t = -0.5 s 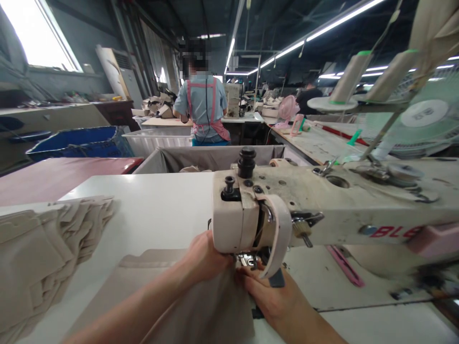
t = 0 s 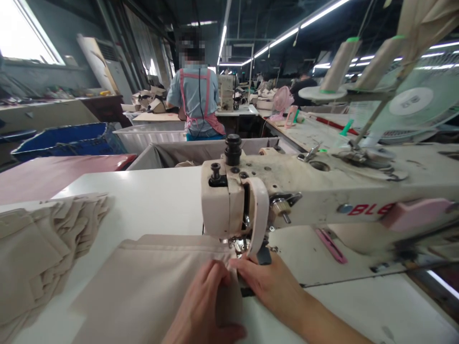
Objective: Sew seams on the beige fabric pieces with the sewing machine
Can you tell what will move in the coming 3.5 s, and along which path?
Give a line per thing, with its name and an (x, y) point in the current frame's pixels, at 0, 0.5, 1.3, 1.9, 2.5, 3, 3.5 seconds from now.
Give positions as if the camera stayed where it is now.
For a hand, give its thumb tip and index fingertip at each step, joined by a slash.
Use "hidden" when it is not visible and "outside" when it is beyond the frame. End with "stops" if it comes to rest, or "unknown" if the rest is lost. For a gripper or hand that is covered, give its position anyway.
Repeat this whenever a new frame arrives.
beige fabric piece: (161, 291) (158, 299) (159, 301) (156, 300) (160, 268) (156, 252) (182, 309)
left hand: (230, 316)/(225, 287) (230, 316)/(224, 305) (239, 329)/(244, 317) (229, 315)/(240, 313) (218, 246)/(221, 253) unknown
right hand: (238, 268)/(231, 276) (234, 314)/(238, 276) (235, 313)/(229, 326) (246, 316)/(235, 312) (242, 289)/(226, 283) (249, 287)/(229, 265) (233, 294)/(228, 297)

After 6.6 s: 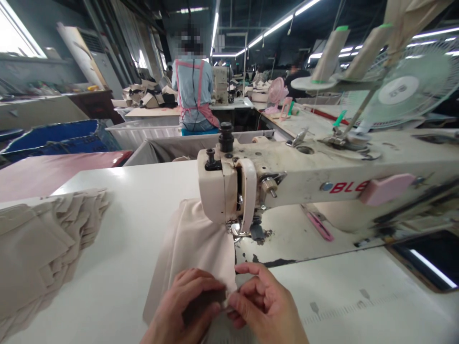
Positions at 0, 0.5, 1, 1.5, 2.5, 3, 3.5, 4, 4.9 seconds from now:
beige fabric piece: (192, 260) (193, 262) (196, 263) (194, 266) (190, 223) (187, 218) (174, 265) (171, 263) (171, 252)
left hand: (218, 302)/(224, 294) (217, 300)/(227, 285) (224, 311)/(233, 307) (226, 326)/(234, 322) (211, 249)/(229, 248) (206, 235)/(214, 229) (222, 291)/(238, 264) (227, 243)/(226, 248) (224, 231)/(227, 234)
right hand: (229, 291)/(235, 273) (226, 303)/(224, 298) (234, 299)/(230, 316) (243, 313)/(233, 311) (241, 266)/(227, 253) (252, 273)/(241, 245) (232, 266)/(228, 269) (233, 264)/(229, 249) (242, 268)/(226, 246)

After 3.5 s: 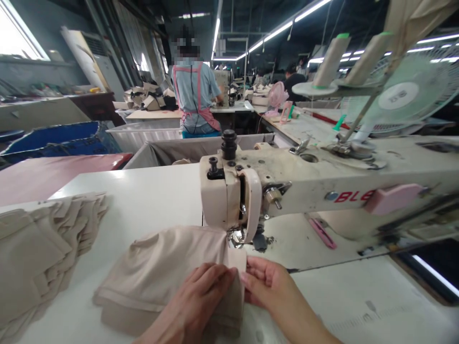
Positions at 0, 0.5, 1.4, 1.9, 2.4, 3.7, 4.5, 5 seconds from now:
beige fabric piece: (172, 275) (170, 273) (169, 260) (164, 257) (167, 255) (165, 247) stops
left hand: (222, 303)/(239, 274) (227, 251)/(227, 256) (224, 238)/(227, 241) (221, 240)/(219, 240) (227, 271)/(239, 268) (226, 247)/(231, 255) (224, 249)/(229, 256) (222, 248)/(229, 253)
right hand: (233, 277)/(228, 280) (234, 274)/(230, 257) (243, 278)/(226, 255) (242, 278)/(226, 259) (245, 296)/(223, 276) (249, 281)/(228, 253) (257, 272)/(233, 252) (253, 265)/(231, 247)

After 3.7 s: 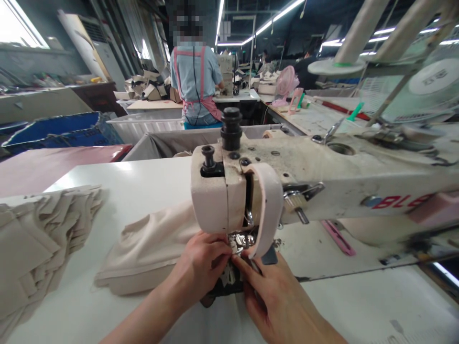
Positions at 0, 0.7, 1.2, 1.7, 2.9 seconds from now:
right hand: (253, 290)/(229, 258) (263, 280)/(235, 256) (258, 271)/(233, 251) (256, 269)/(234, 247) (256, 269)/(238, 262)

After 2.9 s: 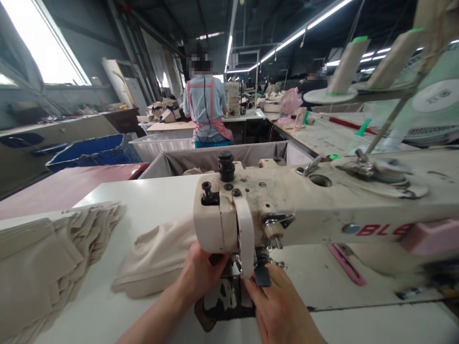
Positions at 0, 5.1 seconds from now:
beige fabric piece: (165, 256) outside
right hand: (259, 293)/(240, 284) (205, 329)/outside

